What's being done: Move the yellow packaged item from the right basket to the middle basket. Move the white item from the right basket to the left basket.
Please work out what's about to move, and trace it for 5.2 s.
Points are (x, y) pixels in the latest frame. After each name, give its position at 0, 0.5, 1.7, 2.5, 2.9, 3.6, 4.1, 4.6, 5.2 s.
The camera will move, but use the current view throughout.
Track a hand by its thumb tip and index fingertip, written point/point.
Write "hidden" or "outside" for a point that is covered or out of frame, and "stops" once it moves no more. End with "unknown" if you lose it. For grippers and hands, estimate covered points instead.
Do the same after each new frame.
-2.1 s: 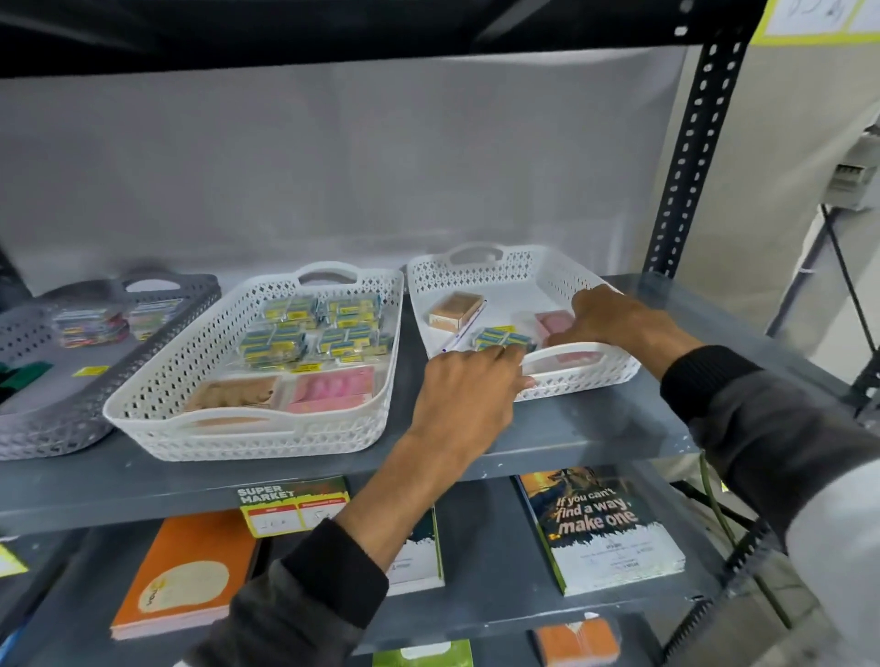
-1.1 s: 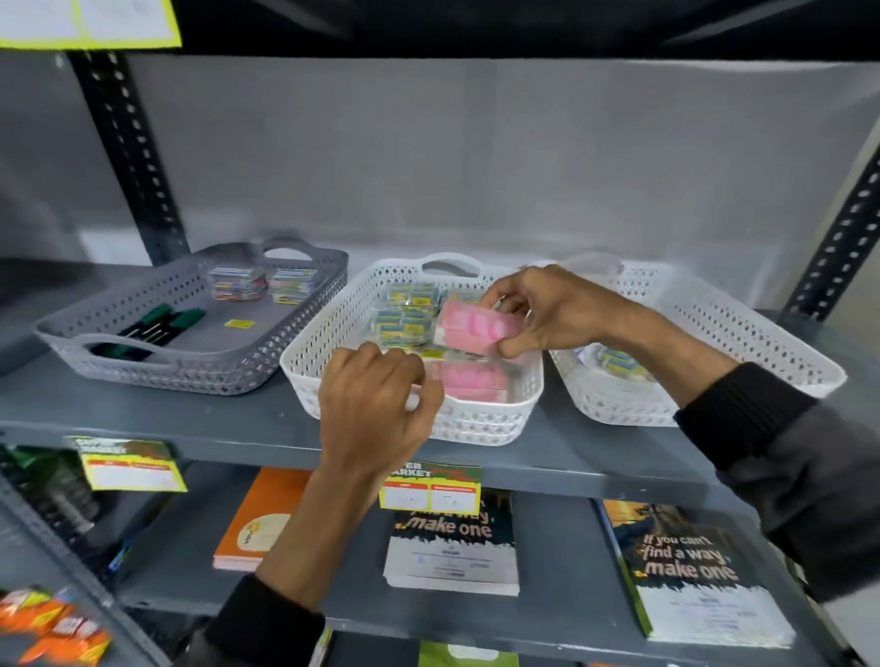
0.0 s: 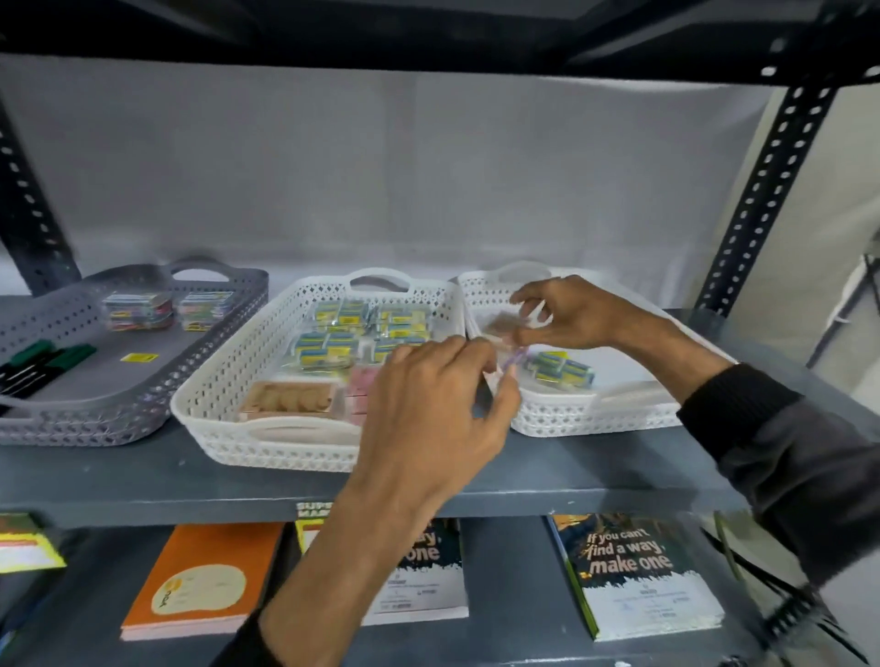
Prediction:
yellow and blue clear pack: (558, 370) (547, 365) (403, 347) stops
slim white and purple packet: (517, 359) (517, 359) (517, 359) (517, 359) (518, 361) (333, 295) (155, 366) (165, 377) (154, 364)
left hand: (505, 369)/(489, 376) (584, 409)/(566, 395) (308, 376)/(311, 420) (519, 373)/(503, 388) (580, 395)/(549, 415) (286, 355)/(296, 342) (50, 376)/(72, 404) (55, 378)/(65, 405) (218, 330)/(236, 350)
right hand: (506, 341)/(511, 306) (557, 387)/(564, 372) (404, 366)/(393, 335) (523, 336)/(514, 333) (528, 363)/(516, 367) (341, 292)/(335, 288) (175, 353)/(166, 348) (174, 374)/(156, 377) (321, 287)/(319, 286)

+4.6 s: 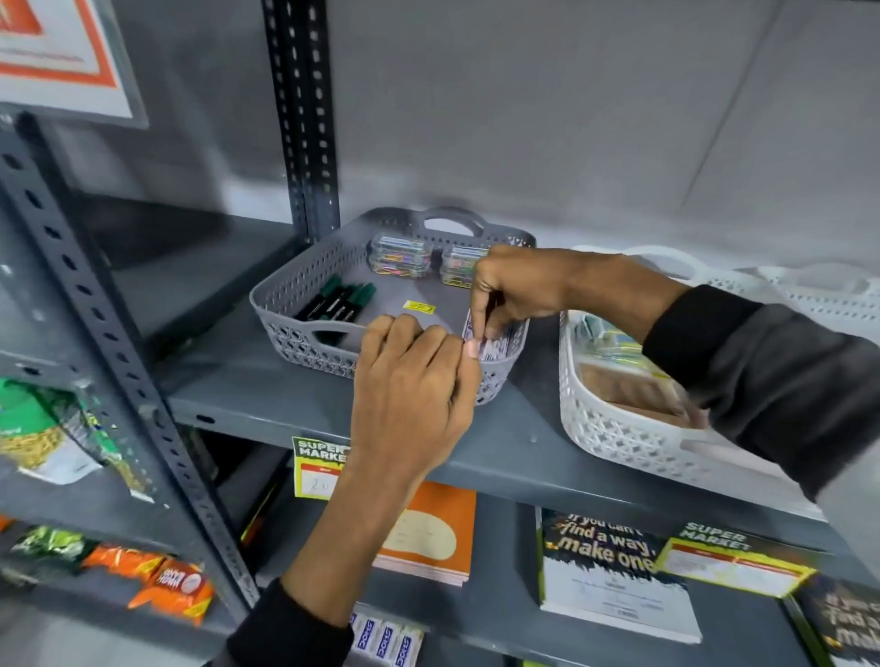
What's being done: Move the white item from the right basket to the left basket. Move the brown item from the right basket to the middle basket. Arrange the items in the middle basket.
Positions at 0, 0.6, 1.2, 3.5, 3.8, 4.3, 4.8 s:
brown plastic box: hidden hidden (839, 348) (637, 382) (616, 377) (635, 380) (627, 378)
left hand: (454, 332)/(438, 358) (726, 322)/(698, 344) outside (634, 383)/(603, 403) (634, 384)/(600, 402) (651, 380)/(624, 404) (766, 433)/(734, 361)
right hand: (487, 336)/(470, 336) (696, 270)/(684, 268) (840, 372)/(821, 316) (692, 418)/(603, 335) (673, 426)/(634, 385) (705, 406)/(646, 325) (834, 463)/(780, 402)

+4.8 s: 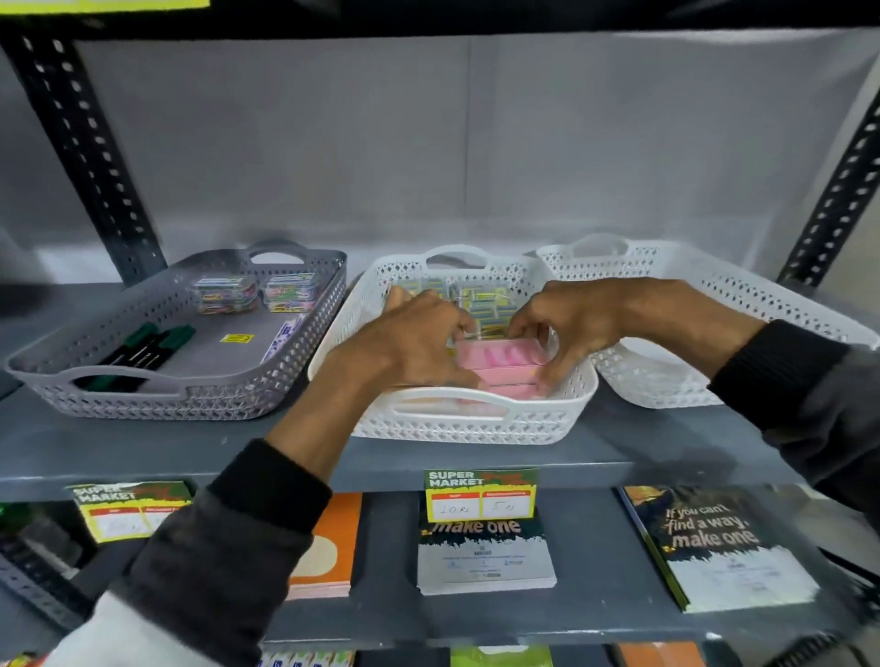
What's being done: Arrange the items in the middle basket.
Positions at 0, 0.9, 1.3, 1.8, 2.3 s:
left hand: (491, 383)/(478, 330) (394, 382)/(389, 328) (370, 392)/(380, 341) (434, 344)/(418, 295) (485, 326)/(483, 312)
right hand: (537, 396)/(516, 356) (436, 384)/(430, 340) (431, 389)/(429, 357) (449, 329)/(449, 291) (518, 328)/(508, 306)

